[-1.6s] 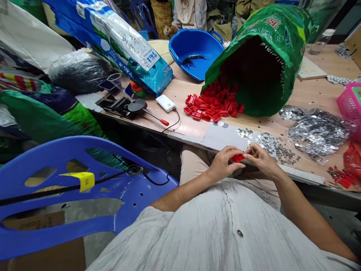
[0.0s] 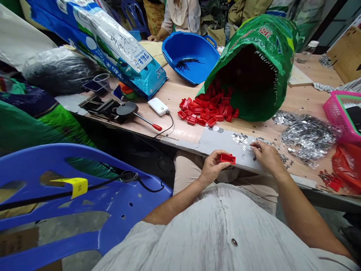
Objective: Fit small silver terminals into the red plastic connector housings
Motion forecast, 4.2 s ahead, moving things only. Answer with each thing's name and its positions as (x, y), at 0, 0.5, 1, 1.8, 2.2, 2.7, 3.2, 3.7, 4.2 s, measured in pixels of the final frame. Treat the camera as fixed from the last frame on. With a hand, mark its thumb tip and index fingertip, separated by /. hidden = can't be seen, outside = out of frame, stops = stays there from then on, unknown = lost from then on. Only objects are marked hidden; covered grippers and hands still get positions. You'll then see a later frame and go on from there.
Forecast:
left hand: (232, 163)/(227, 155) (229, 160)/(227, 149) (231, 162)/(229, 149) (231, 157)/(229, 144) (232, 159)/(232, 147) (229, 160)/(229, 149) (227, 159)/(231, 150) (226, 159)/(230, 152) (226, 155)/(224, 155)
right hand: (253, 148)/(251, 146) (249, 142)/(248, 142) (251, 142)/(249, 141) (238, 156)/(236, 156) (237, 161)/(233, 163) (238, 159)/(232, 153) (234, 160)/(230, 158) (232, 159)/(229, 159) (234, 165)/(229, 155)

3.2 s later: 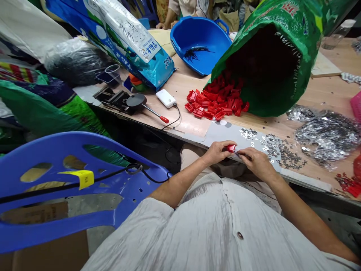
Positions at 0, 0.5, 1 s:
left hand: (233, 154)/(238, 146) (232, 154)/(237, 148) (233, 150)/(230, 150)

